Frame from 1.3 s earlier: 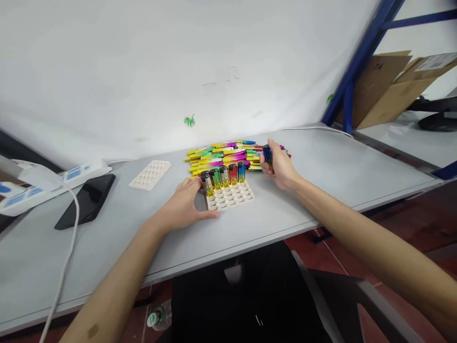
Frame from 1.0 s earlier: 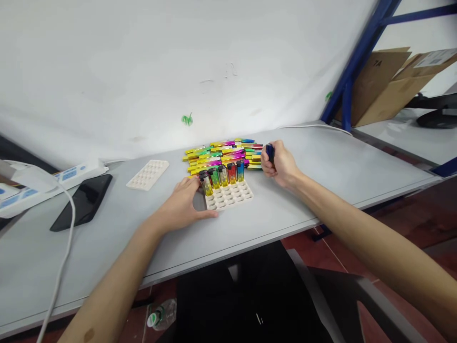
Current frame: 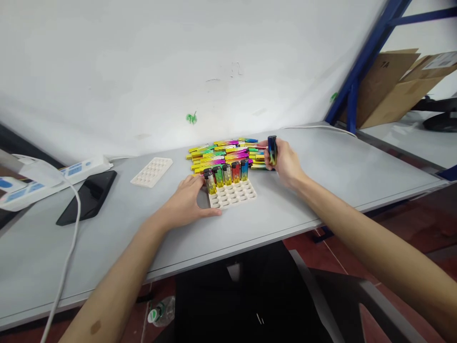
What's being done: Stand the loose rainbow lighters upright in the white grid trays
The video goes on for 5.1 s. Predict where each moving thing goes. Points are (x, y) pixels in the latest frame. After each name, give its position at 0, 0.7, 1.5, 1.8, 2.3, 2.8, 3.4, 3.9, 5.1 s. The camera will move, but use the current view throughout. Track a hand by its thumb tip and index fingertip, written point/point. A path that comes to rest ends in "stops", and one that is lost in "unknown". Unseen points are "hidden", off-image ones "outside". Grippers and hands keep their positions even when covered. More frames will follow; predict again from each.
blue and gold lighter: (272, 152) (251, 158) (221, 184) (220, 180) stops
blue and gold lighter: hidden hidden (267, 168) (267, 165) (268, 169) (287, 164) (289, 158) (288, 162) (262, 170)
right hand: (275, 133)/(265, 150) (247, 158)/(254, 143) (221, 178)/(217, 172) (264, 161)/(265, 162) (268, 173)/(269, 165) (280, 150)/(276, 146) (289, 137)/(282, 162) (284, 146)/(287, 165) (259, 168)/(263, 170)

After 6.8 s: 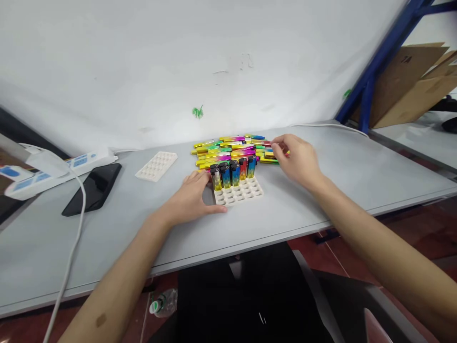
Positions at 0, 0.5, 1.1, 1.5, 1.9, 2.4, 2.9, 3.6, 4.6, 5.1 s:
red and gold lighter: (276, 149) (287, 149) (277, 156) (275, 161) (279, 158) (280, 158) (280, 158) (255, 169) (244, 174) (245, 172)
right hand: (274, 146)/(271, 147) (289, 142)/(294, 143) (276, 137)/(267, 152) (267, 144)/(270, 153) (276, 138)/(276, 159) (277, 142)/(278, 160) (277, 142)/(277, 159) (253, 167)/(261, 154) (249, 171)/(243, 165) (283, 165)/(284, 161)

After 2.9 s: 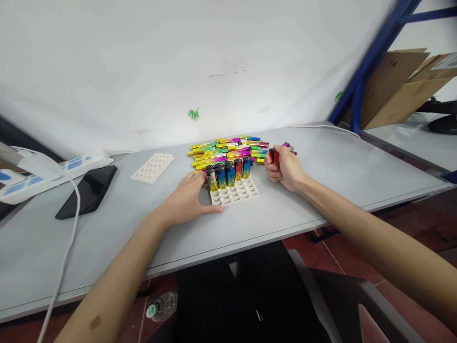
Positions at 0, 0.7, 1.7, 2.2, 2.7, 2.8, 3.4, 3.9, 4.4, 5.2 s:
red and gold lighter: (275, 158) (250, 169) (240, 175) stops
green and gold lighter: hidden hidden hidden (270, 162) (284, 148) (277, 145) (274, 155) (274, 155) (275, 156) (256, 163)
right hand: (272, 143)/(272, 159) (249, 167)/(256, 154) (244, 171)/(239, 165) (279, 166)/(279, 161) (278, 131)/(280, 134) (275, 125)/(270, 135) (272, 134)/(268, 156) (271, 139)/(271, 158) (269, 145)/(273, 158) (260, 157)/(261, 155)

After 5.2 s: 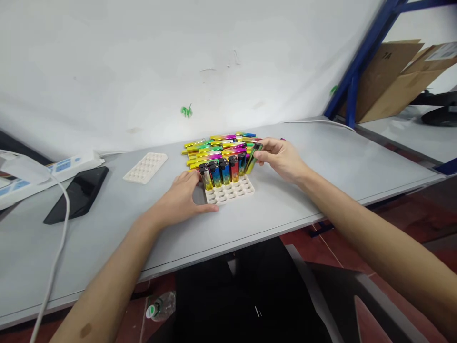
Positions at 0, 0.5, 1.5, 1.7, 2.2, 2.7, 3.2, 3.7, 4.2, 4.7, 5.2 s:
green and gold lighter: (251, 160) (246, 168) stops
red and gold lighter: hidden hidden (285, 156) (287, 153) (277, 146) (272, 150) (273, 151) (275, 153) (274, 155) (248, 183) (209, 183)
left hand: (219, 207)/(206, 186) (220, 207)/(208, 183) (220, 207)/(207, 186) (221, 207)/(206, 187) (220, 207)/(207, 187) (220, 207)/(207, 187) (220, 206)/(207, 187) (220, 207)/(208, 186) (220, 206)/(207, 185) (221, 208)/(209, 185) (222, 208)/(215, 179)
right hand: (254, 154)/(256, 152) (246, 167)/(257, 155) (283, 154)/(293, 160) (284, 157)/(291, 154) (276, 148)/(274, 149) (268, 141)/(267, 154) (269, 134)/(271, 152) (270, 140)/(277, 157) (268, 142)/(276, 159) (241, 181)/(250, 178) (207, 188)/(206, 179)

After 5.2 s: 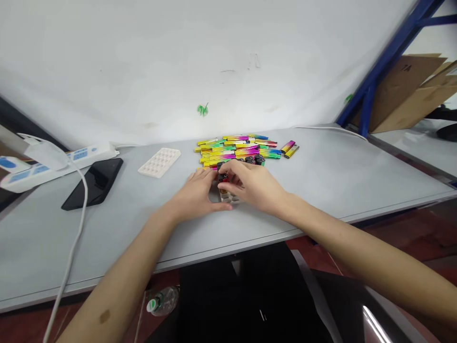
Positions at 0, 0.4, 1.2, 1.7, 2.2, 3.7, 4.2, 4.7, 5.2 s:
silver and gold lighter: (292, 152) (292, 152) (299, 150) (297, 139) (283, 144) (278, 147) (260, 151) (233, 178) (232, 180)
left hand: (235, 206)/(228, 178) (234, 207)/(223, 184) (234, 207)/(222, 183) (234, 206)/(223, 179) (234, 205)/(221, 182) (232, 205)/(218, 185) (234, 206)/(221, 181) stops
right hand: (222, 185)/(222, 177) (227, 174)/(228, 172) (293, 154)/(299, 153) (301, 114)/(290, 138) (274, 130)/(281, 139) (279, 130)/(273, 140) (268, 142)/(269, 130) (234, 178)/(231, 170) (233, 180)/(230, 176)

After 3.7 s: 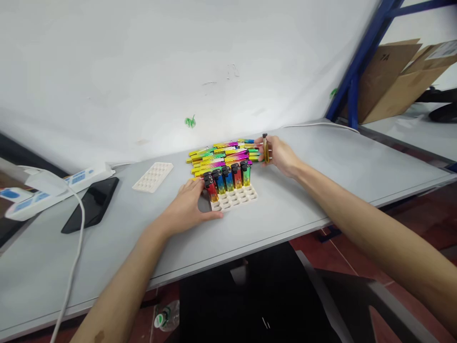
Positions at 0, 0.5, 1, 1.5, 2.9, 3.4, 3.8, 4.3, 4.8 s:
silver and gold lighter: (266, 150) (243, 158) (222, 187) stops
magenta and gold lighter: (275, 149) (275, 149) (275, 149) (275, 149) (277, 143) (271, 152) (269, 153) (266, 149) (236, 177)
right hand: (263, 134)/(259, 144) (245, 151)/(247, 138) (222, 187)/(218, 179) (220, 189)/(218, 185) (270, 143)/(273, 141) (266, 137)/(273, 155) (265, 137)/(271, 155) (266, 129)/(262, 148) (234, 178)/(234, 162)

